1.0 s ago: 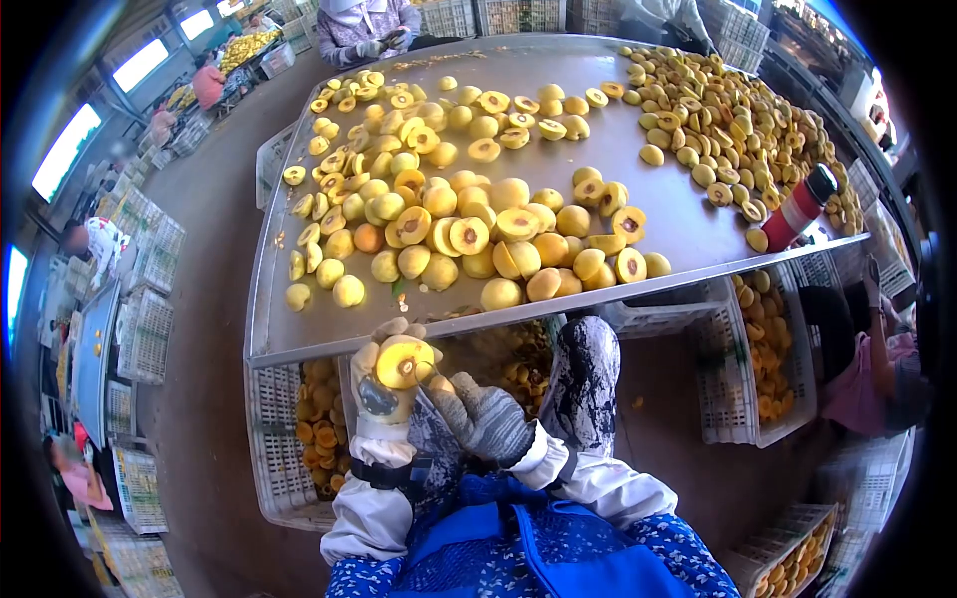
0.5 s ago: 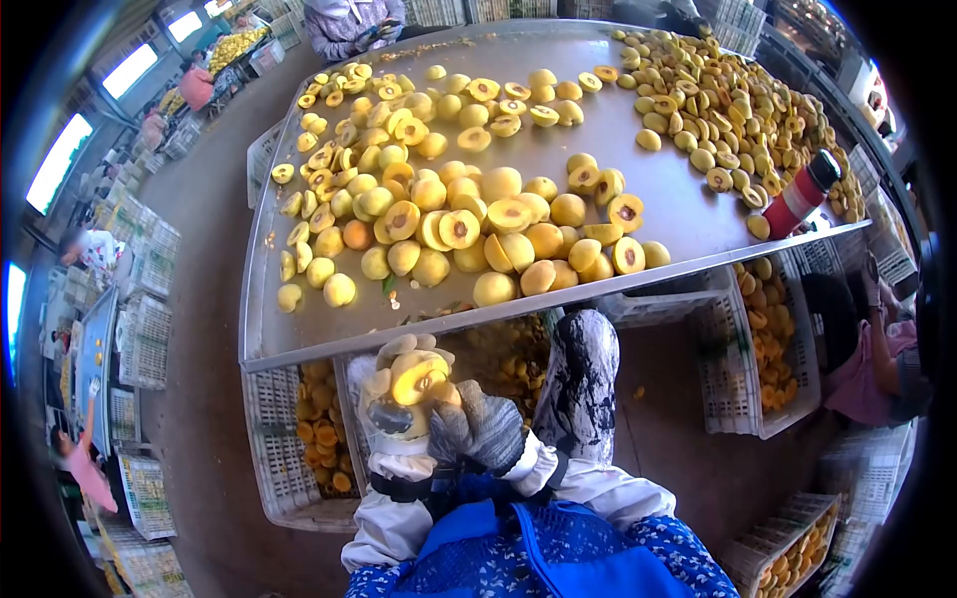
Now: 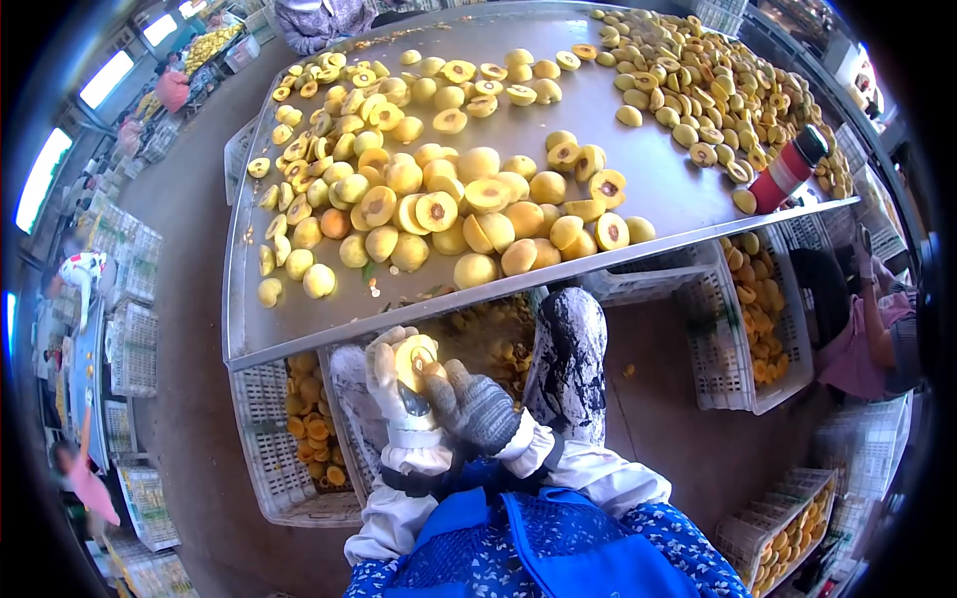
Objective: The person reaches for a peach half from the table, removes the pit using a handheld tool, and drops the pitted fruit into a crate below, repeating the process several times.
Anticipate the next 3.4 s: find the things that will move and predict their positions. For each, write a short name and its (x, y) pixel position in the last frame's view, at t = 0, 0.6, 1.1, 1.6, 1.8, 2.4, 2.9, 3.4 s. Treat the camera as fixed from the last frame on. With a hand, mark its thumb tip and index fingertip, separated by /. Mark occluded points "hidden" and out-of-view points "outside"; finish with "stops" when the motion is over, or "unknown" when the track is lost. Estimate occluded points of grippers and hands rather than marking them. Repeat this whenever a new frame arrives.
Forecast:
yellow peach half: (414, 360) (421, 371) (441, 386) (417, 366) (397, 353) hidden hidden hidden
handheld pitting tool: (431, 371) (428, 383) (444, 406) (452, 424) (461, 380) (450, 358) (434, 351) (394, 351)
yellow peach half: (318, 280) (318, 280) (318, 280) (318, 280) (318, 280) (318, 280) (312, 276) (375, 341)
left hand: (376, 349)/(397, 334) (394, 351)/(412, 343) (430, 376)/(448, 365) (376, 342)/(417, 328) (359, 336)/(397, 324) (284, 410)/(265, 401) (318, 274)/(314, 267) (333, 325)/(373, 312)
right hand: (442, 402)/(429, 370) (431, 387)/(430, 409) (453, 425)/(446, 432) (454, 425)/(449, 421) (457, 387)/(459, 389) (429, 391)/(431, 381) (435, 371)/(434, 356) (405, 379)/(398, 357)

